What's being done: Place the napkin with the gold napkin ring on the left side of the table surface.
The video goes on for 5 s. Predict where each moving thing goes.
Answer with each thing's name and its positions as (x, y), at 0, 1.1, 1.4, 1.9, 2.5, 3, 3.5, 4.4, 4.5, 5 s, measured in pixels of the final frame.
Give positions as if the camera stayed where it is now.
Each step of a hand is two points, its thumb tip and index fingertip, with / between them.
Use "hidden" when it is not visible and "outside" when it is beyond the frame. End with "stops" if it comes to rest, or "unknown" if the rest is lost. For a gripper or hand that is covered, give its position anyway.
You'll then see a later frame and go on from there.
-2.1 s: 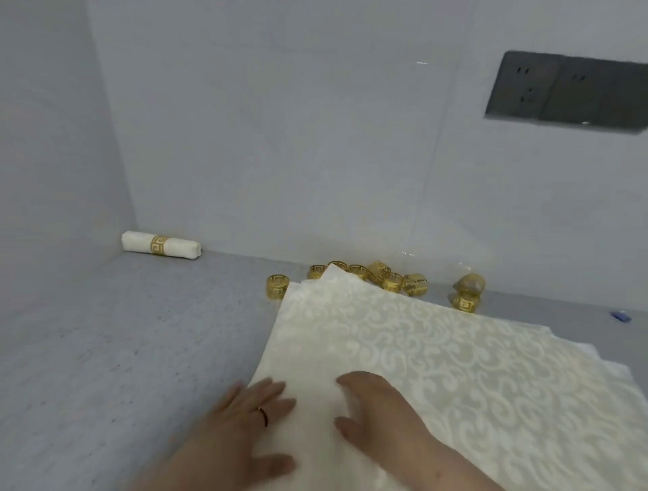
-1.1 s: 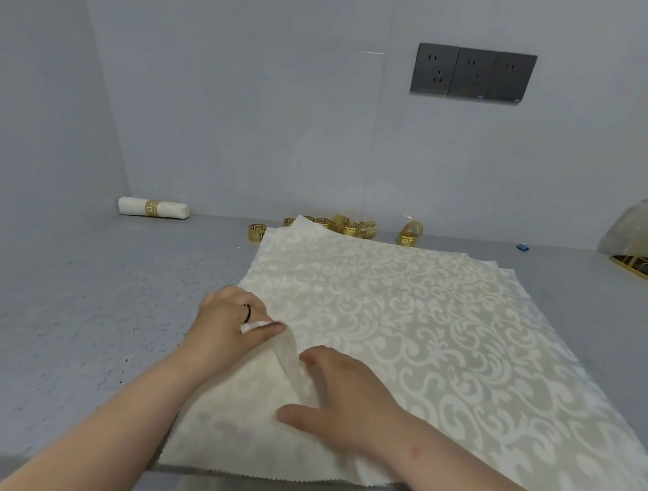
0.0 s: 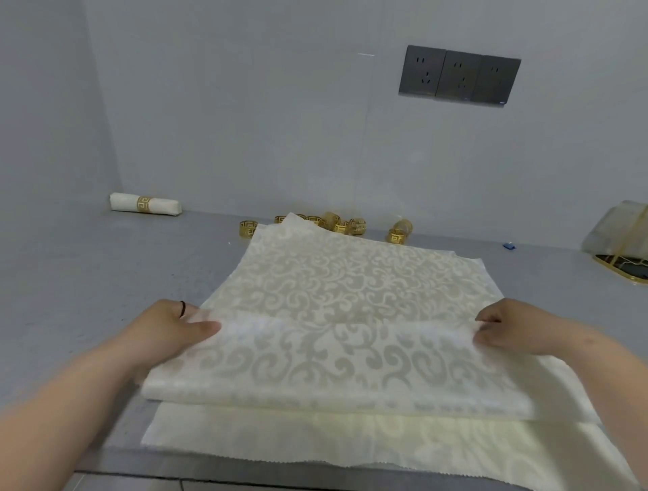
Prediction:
cream patterned cloth napkin: (359, 334) (350, 318) (348, 319) (345, 315) (334, 321) (334, 316) (340, 317) (336, 323) (335, 325) (329, 323)
left hand: (220, 321)/(212, 330) (290, 322)/(304, 296) (293, 324)/(305, 298) (289, 318)/(309, 294) (261, 276)/(261, 261) (262, 277)/(250, 281) (280, 271)/(277, 271) (255, 292)/(241, 278) (245, 283)/(235, 272) (253, 266)/(248, 272)
right hand: (480, 336)/(500, 330) (411, 297)/(403, 289) (403, 293)/(397, 293) (386, 287)/(380, 275) (374, 300)/(382, 296) (390, 303)/(397, 298) (379, 277)/(370, 273) (360, 282)/(358, 272) (346, 287)/(344, 282) (355, 293)/(361, 289)

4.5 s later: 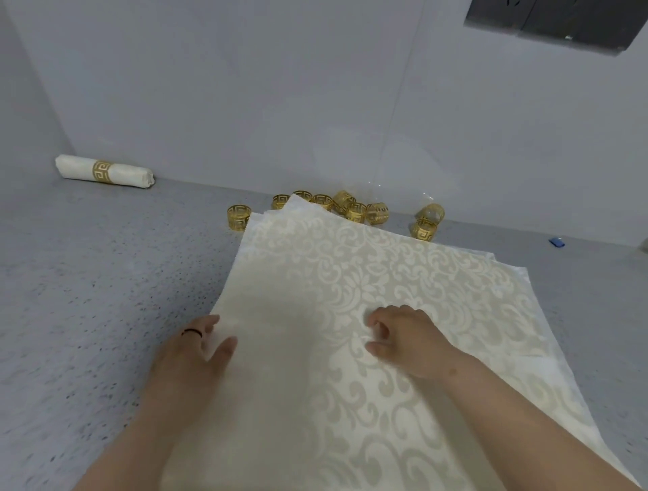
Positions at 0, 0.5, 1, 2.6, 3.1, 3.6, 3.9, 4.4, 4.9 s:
cream patterned cloth napkin: (344, 380) (336, 373) (338, 379) (349, 373) (360, 411) (366, 407) (369, 410) (367, 411) (363, 390)
left hand: (228, 332)/(215, 308) (241, 293)/(233, 300) (223, 320)/(218, 322) (191, 321)/(216, 314) (258, 359)/(286, 362) outside/(337, 481) outside (303, 409)/(304, 353) (297, 320)/(289, 306)
right hand: (362, 336)/(358, 321) (372, 341)/(382, 346) (372, 340)/(381, 346) (477, 350)/(475, 354) (459, 472)/(461, 449) (428, 373)/(426, 378) (423, 373)/(422, 382) (431, 347)/(428, 354) (422, 334)/(421, 324)

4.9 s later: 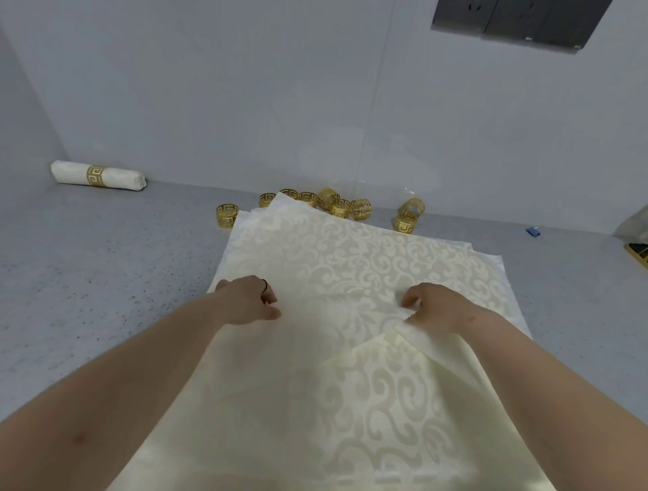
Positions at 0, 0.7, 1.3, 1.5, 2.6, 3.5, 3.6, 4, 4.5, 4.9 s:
cream patterned cloth napkin: (344, 370) (334, 324) (339, 334) (335, 334) (332, 338) (325, 335) (325, 338) (333, 351) stops
left hand: (282, 307)/(275, 295) (329, 300)/(304, 236) (290, 296)/(292, 279) (272, 290)/(274, 287) (251, 268)/(258, 267) (237, 307)/(229, 334) (237, 318)/(231, 349) (259, 342)/(243, 376) (308, 332)/(297, 293) (285, 335)/(294, 291)
right hand: (398, 317)/(399, 308) (378, 246)/(369, 244) (389, 261)/(382, 263) (392, 270)/(385, 274) (315, 311)/(315, 299) (410, 312)/(386, 296) (431, 324)/(405, 306) (446, 368)/(433, 372) (450, 384)/(436, 380) (329, 317)/(330, 309)

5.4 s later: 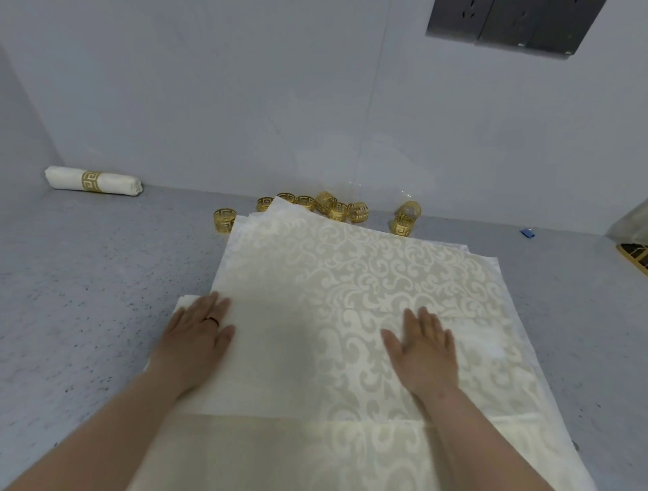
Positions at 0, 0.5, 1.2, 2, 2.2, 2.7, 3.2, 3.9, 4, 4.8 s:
cream patterned cloth napkin: (334, 362) (339, 362) (338, 362) (337, 358) (337, 359) (304, 350) (377, 358) (384, 364) (387, 363) (383, 370)
left hand: (230, 316)/(225, 285) (209, 311)/(192, 289) (193, 307)/(179, 309) (193, 309)/(197, 307) (193, 329)/(193, 337) (230, 250)/(223, 265) (405, 323)/(416, 310) (352, 340)/(334, 351) (352, 340)/(335, 348) (346, 375)/(337, 356)
right hand: (387, 326)/(408, 302) (365, 332)/(375, 288) (319, 327)/(330, 329) (299, 340)/(302, 352) (299, 342)/(303, 355) (266, 324)/(263, 314) (408, 327)/(395, 333) (444, 344)/(474, 347) (445, 343)/(460, 348) (419, 355)/(436, 330)

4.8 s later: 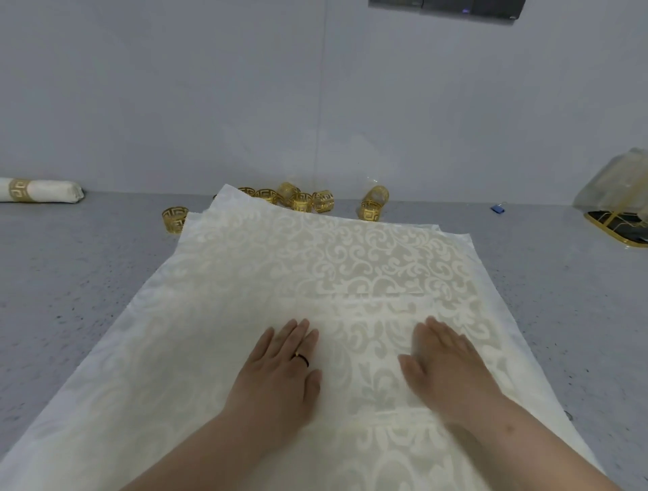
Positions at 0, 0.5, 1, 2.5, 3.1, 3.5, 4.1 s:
cream patterned cloth napkin: (354, 359) (350, 357) (344, 356) (314, 421) (304, 453) (295, 450) (296, 428)
left hand: (311, 369)/(305, 351) (318, 372)/(306, 339) (280, 327)/(268, 299) (208, 435)/(272, 383) outside outside/(197, 482) (234, 431)/outside
right hand: (391, 337)/(409, 310) (369, 321)/(371, 290) (315, 306)/(320, 293) (387, 403)/(381, 342) outside/(347, 490) outside/(313, 466) (368, 450)/outside

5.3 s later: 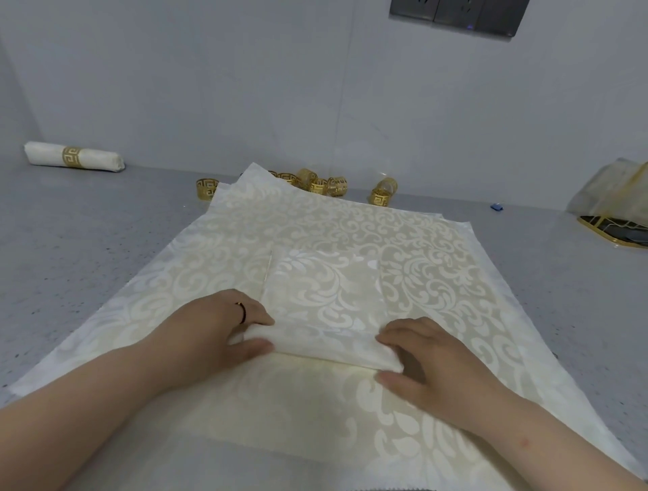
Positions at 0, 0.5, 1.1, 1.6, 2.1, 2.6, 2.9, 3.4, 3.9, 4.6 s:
cream patterned cloth napkin: (324, 316) (323, 300) (322, 294) (324, 320) (323, 309) (319, 307) (327, 285) (336, 287) (337, 289) (344, 284)
left hand: (273, 359)/(285, 322) (281, 278)/(234, 293) (287, 307)/(279, 300) (261, 342)/(294, 303) (279, 273)/(272, 279) (284, 324)/(285, 297) (289, 270)/(290, 263) (342, 287)/(351, 268) (344, 289)/(347, 278) (368, 287)/(368, 266)
right hand: (382, 383)/(360, 331) (375, 298)/(383, 319) (365, 307)/(369, 310) (381, 343)/(367, 336) (376, 288)/(389, 294) (363, 330)/(354, 302) (364, 281)/(356, 279) (354, 272)/(355, 258) (361, 295)/(365, 299) (359, 283)/(352, 269)

